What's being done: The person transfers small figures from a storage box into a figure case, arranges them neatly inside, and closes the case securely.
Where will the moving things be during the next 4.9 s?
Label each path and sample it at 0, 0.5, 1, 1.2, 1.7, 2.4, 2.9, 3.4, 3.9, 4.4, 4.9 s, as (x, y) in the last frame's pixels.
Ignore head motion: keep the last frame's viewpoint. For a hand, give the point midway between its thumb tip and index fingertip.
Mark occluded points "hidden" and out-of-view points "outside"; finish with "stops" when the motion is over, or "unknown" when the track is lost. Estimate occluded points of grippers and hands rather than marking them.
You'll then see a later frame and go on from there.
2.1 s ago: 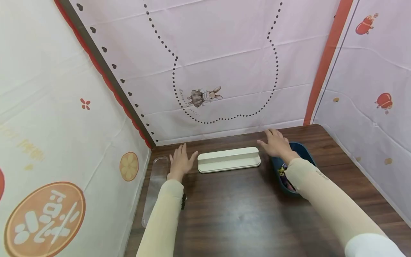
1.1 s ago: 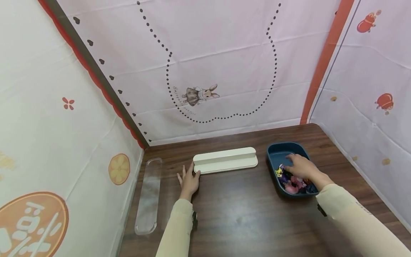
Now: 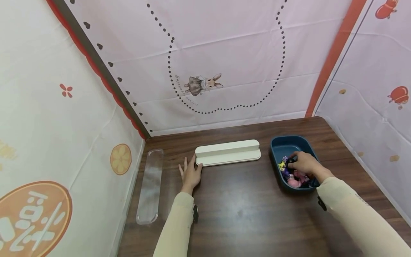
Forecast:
black and lavender figure with white face: (287, 161) (287, 153) (278, 147) (273, 146) (254, 151) (223, 155) (210, 157) (199, 159) stops
right hand: (287, 162) (287, 151) (279, 144) (273, 144) (251, 146) (219, 152) (205, 154) (196, 157) (193, 155) (193, 154) (206, 146)

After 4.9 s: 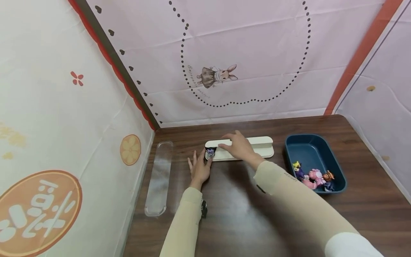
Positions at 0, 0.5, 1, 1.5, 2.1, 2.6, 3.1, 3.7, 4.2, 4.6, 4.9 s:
purple and yellow figure: (298, 169) (298, 169) (298, 169) (298, 169) (299, 168) (301, 161) (298, 148) (272, 145) (254, 145) (243, 149) (234, 150)
right hand: (218, 142) (264, 140) (294, 153) (294, 168) (293, 170) (293, 163) (291, 149) (269, 143) (250, 146) (237, 149) (230, 151)

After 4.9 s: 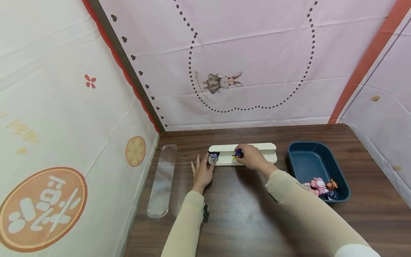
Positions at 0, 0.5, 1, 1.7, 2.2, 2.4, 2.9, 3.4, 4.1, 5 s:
purple and yellow figure: (238, 154) (228, 154) stops
right hand: (233, 155) (224, 156) (222, 155) (223, 156) (222, 155) (222, 155) (237, 151) (280, 150) (301, 181) (304, 191)

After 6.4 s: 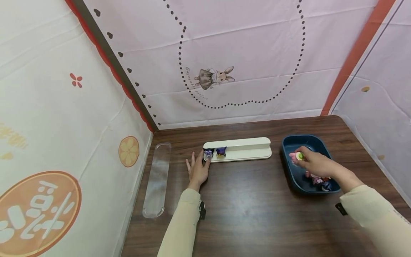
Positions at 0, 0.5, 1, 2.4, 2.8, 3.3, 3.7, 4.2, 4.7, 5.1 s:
pink figure with green and white cap: (297, 157) (283, 153) (260, 150) (232, 151) stops
right hand: (292, 156) (280, 151) (256, 151) (228, 150) (229, 150) (235, 149) (247, 147) (272, 146) (302, 160) (309, 171)

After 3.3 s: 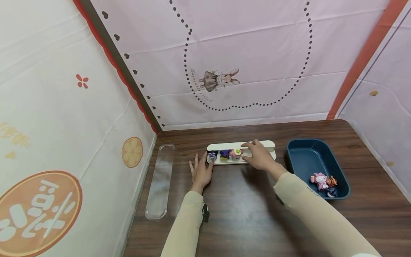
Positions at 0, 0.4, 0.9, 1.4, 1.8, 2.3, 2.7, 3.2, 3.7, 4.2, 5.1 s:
pink and white figure: (319, 180) (319, 180) (319, 180) (319, 180) (319, 180) (316, 181) (315, 180) (312, 169) (299, 159) (287, 157) (260, 153)
right hand: (239, 152) (251, 150) (277, 149) (308, 164) (315, 176) (315, 179) (314, 177) (308, 168) (295, 158) (282, 156) (255, 153)

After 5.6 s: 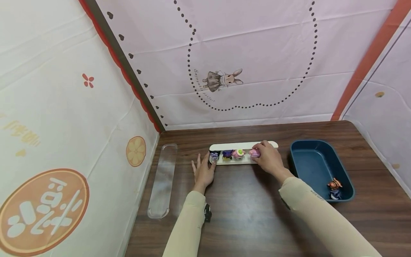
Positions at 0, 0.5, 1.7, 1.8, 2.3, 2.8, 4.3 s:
orange and brown figure: (335, 184) (335, 184) (335, 184) (335, 184) hidden hidden (325, 169)
right hand: (251, 154) (248, 153) (263, 152) (267, 152) (293, 156) (320, 173) (324, 172)

